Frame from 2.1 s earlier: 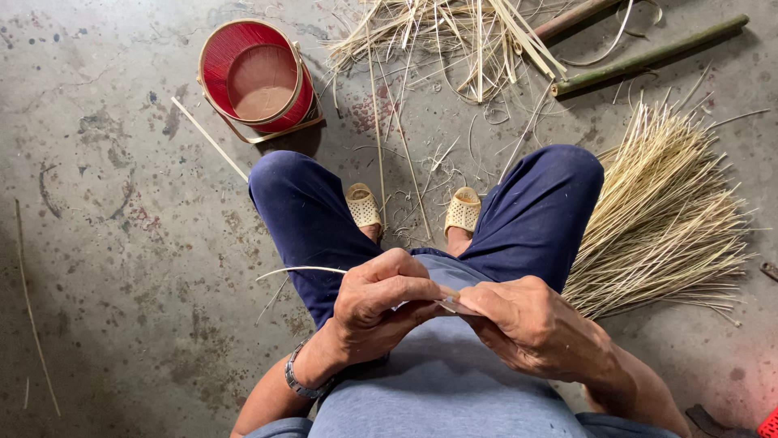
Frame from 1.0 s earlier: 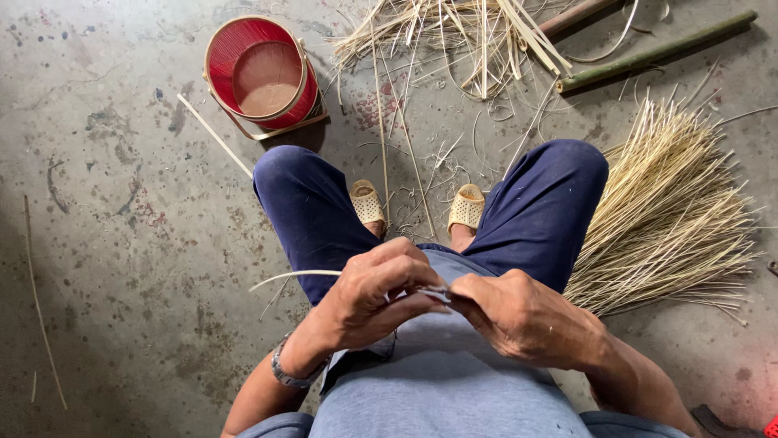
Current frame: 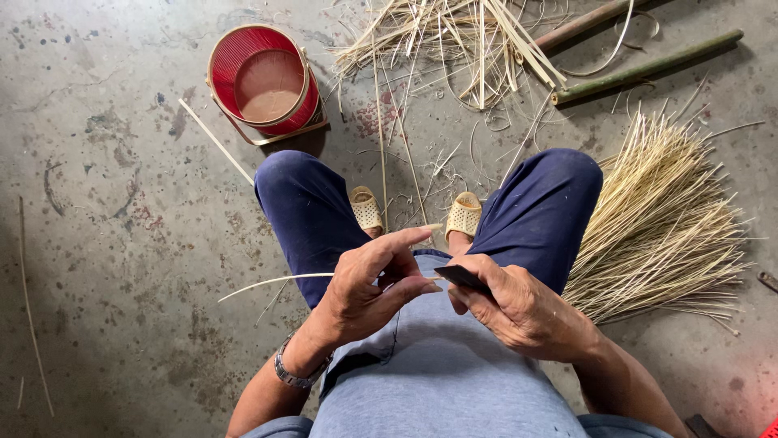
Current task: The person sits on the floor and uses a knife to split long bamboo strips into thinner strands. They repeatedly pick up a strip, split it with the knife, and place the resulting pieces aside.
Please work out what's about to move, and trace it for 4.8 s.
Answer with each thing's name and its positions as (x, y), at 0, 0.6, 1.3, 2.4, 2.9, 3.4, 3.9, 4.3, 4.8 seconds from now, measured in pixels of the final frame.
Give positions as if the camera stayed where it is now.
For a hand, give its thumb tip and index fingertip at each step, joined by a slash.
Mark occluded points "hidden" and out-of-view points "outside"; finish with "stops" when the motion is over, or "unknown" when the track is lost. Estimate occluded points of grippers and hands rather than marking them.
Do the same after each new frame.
dark-bladed knife with wooden handle: (472, 283) (478, 301) (505, 277) (490, 285) (477, 303) (473, 301) (467, 300) stops
long thin bamboo strip: (328, 275) (342, 265) (335, 259) stops
left hand: (434, 287)/(431, 228) (439, 299)/(443, 281) (434, 285)/(435, 269) (439, 293)/(439, 272) (444, 303)/(440, 281) stops
right hand: (456, 298)/(442, 264) (468, 315)/(467, 292) (476, 286)/(466, 269) (464, 293)/(452, 278) (467, 310)/(454, 292) (467, 313)/(450, 291) (462, 308)/(449, 292) (460, 310)/(448, 293) (461, 308)/(444, 286)

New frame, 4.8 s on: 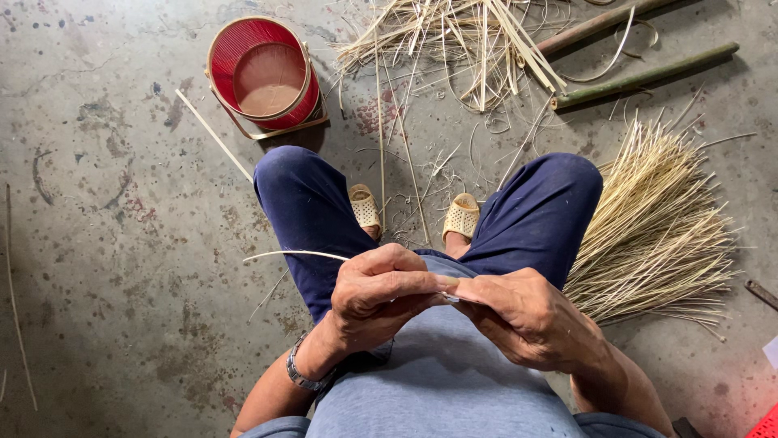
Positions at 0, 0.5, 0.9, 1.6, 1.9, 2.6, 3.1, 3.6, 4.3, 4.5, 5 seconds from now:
dark-bladed knife with wooden handle: (467, 303) (469, 308) (468, 310) (466, 294) (465, 293) (467, 285) (470, 285) (494, 298) (508, 280) (525, 264) (519, 245)
long thin bamboo strip: (343, 258) (343, 260) (345, 260) (335, 264) (334, 264) (331, 262) (342, 248) (338, 242) (335, 241) (347, 245) (342, 246)
left hand: (444, 302)/(443, 282) (448, 306)/(444, 285) (442, 306)/(438, 290) (432, 297)/(430, 276) (434, 295)/(426, 281) (432, 285)/(428, 231) (462, 291)/(451, 221) (454, 276)/(430, 202) (443, 242)/(440, 226) (455, 242)/(446, 229) (443, 229)/(433, 207)
right hand: (463, 312)/(447, 289) (461, 317)/(455, 298) (461, 318)/(460, 306) (453, 308)/(451, 292) (450, 305)/(448, 291) (452, 300)/(445, 269) (455, 304)/(451, 290) (464, 277)/(450, 269) (480, 249)/(468, 237) (511, 233)/(490, 215) (507, 199)/(494, 210)

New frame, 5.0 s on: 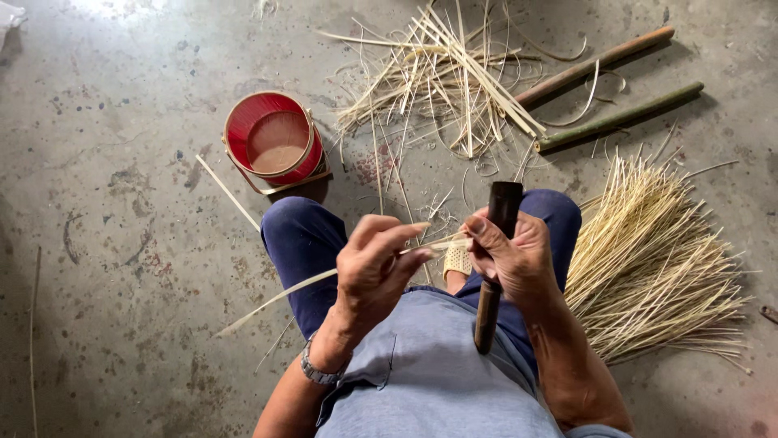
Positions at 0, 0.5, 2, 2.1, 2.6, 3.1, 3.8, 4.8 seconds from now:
dark-bladed knife with wooden handle: (495, 265) (497, 262) (518, 204) (521, 204) (457, 219) (442, 210) (463, 198) (440, 226)
long thin bamboo strip: (336, 273) (354, 264) (397, 194) (395, 196) (408, 192) (355, 206) (340, 223) (356, 245)
left hand: (424, 253)/(414, 234) (420, 230)/(410, 224) (333, 203)/(333, 195) (366, 210)/(358, 198) (392, 206)/(382, 196) (303, 210)/(311, 202) (288, 218)/(303, 209) (330, 240)/(339, 235)
right hand: (480, 225)/(470, 236) (482, 239)/(466, 209) (509, 155)/(505, 151) (516, 154)/(512, 150) (414, 195)/(403, 185) (415, 174)/(398, 171) (459, 146)/(441, 144) (407, 205)/(400, 207)

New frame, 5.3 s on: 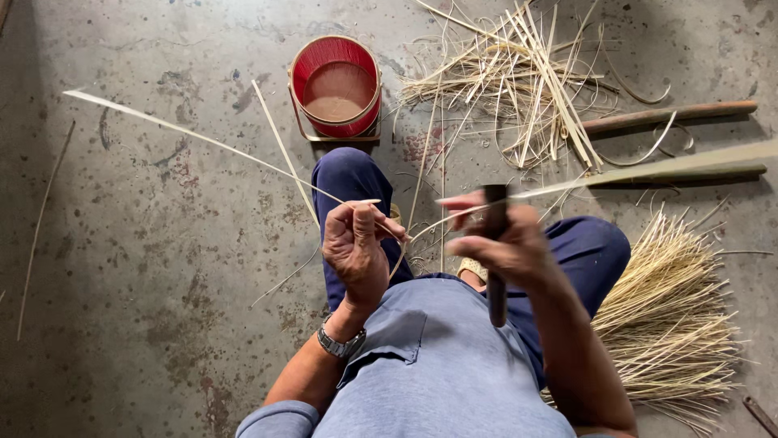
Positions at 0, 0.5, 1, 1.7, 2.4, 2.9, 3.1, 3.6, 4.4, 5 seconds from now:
dark-bladed knife with wooden handle: (496, 253) (460, 244) (464, 246) (500, 251) (481, 248) (468, 234) (471, 234) (469, 235) (474, 238) (480, 242)
long thin bamboo strip: (411, 238) (387, 245) (397, 242) (403, 255) (416, 237) (401, 213) (401, 212) (405, 213) (386, 216) (360, 174)
left hand: (360, 217)/(369, 209) (350, 227)/(349, 220) (372, 245)/(388, 241) (354, 246)/(380, 252) (398, 214)/(402, 219) (370, 199)/(375, 199) (338, 196)/(357, 193) (377, 207)/(374, 201) (312, 210)/(315, 192) (367, 177)/(381, 166)
right hand: (446, 242)/(443, 219) (418, 231)/(413, 232) (428, 233)/(419, 235) (469, 230)/(462, 229) (444, 243)/(438, 229) (435, 212)/(429, 214) (439, 211)/(432, 210) (437, 210)/(432, 212) (443, 209)/(440, 211) (440, 216)/(433, 212)

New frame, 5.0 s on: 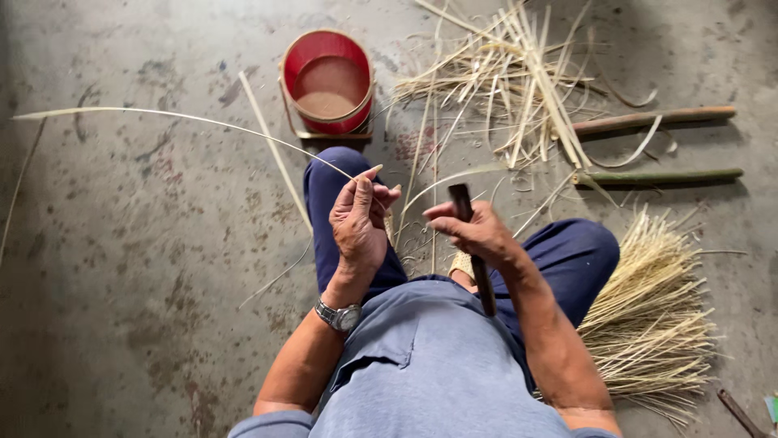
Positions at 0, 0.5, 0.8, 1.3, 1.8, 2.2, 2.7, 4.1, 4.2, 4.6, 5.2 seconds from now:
dark-bladed knife with wooden handle: (474, 249) (474, 244) (479, 243) (475, 239) (486, 235) (490, 238) (488, 239) (581, 379) (578, 382) (580, 386) (568, 346)
long thin bamboo strip: (353, 179) (391, 164) (395, 172) (393, 181) (391, 163) (407, 162) (386, 134) (674, 293) (660, 301) hidden hidden
left hand: (360, 182)/(374, 171) (413, 179)/(422, 164) (416, 186)/(425, 168) (422, 196)/(422, 170) (417, 182)/(422, 164) (426, 177)/(434, 166) (400, 151)/(414, 142) (451, 179)/(448, 184) (450, 201)/(444, 209) (452, 227)/(445, 233) (425, 230)/(417, 231)
right hand: (434, 222)/(426, 218) (444, 213)/(438, 215) (445, 203)/(441, 211) (443, 200)/(439, 208) (458, 202)/(455, 208) (453, 208)/(449, 212) (456, 237)/(459, 240) (600, 341)/(585, 348) (596, 342)/(586, 347) (596, 340)/(586, 350) (598, 303)/(572, 295)

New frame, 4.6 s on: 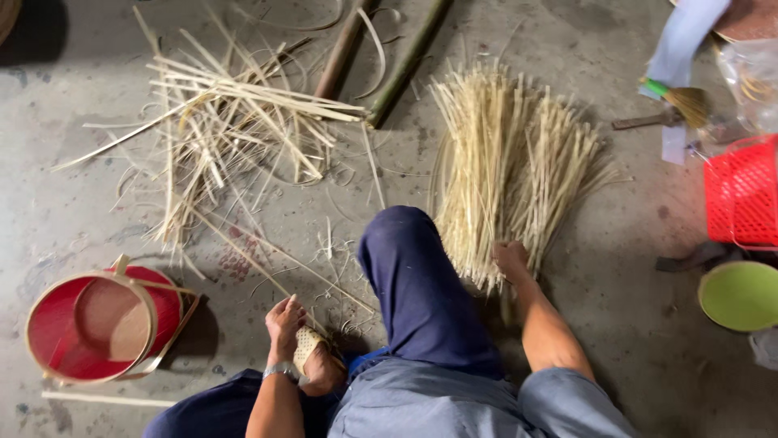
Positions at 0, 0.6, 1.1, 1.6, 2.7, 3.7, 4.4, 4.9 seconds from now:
dark-bladed knife with wooden handle: (504, 277) (439, 316) (332, 324) (338, 320) (362, 309) (352, 415) (359, 389) outside
long thin bamboo strip: (309, 268) (309, 268) (309, 268) (300, 257) (122, 253) (101, 315) (132, 427) outside
left hand: (297, 280)/(302, 284) (296, 288)/(294, 293) (304, 280)/(299, 283) (301, 271)/(293, 281) (163, 275)/(156, 265) (21, 382)/(14, 364) outside outside
right hand: (481, 230)/(485, 242) (426, 252)/(411, 255) (319, 327)/(309, 322) (326, 325)/(313, 321) (325, 278)/(314, 275) (304, 408)/(284, 390) (316, 385)/(311, 384) (337, 421)/(300, 393)

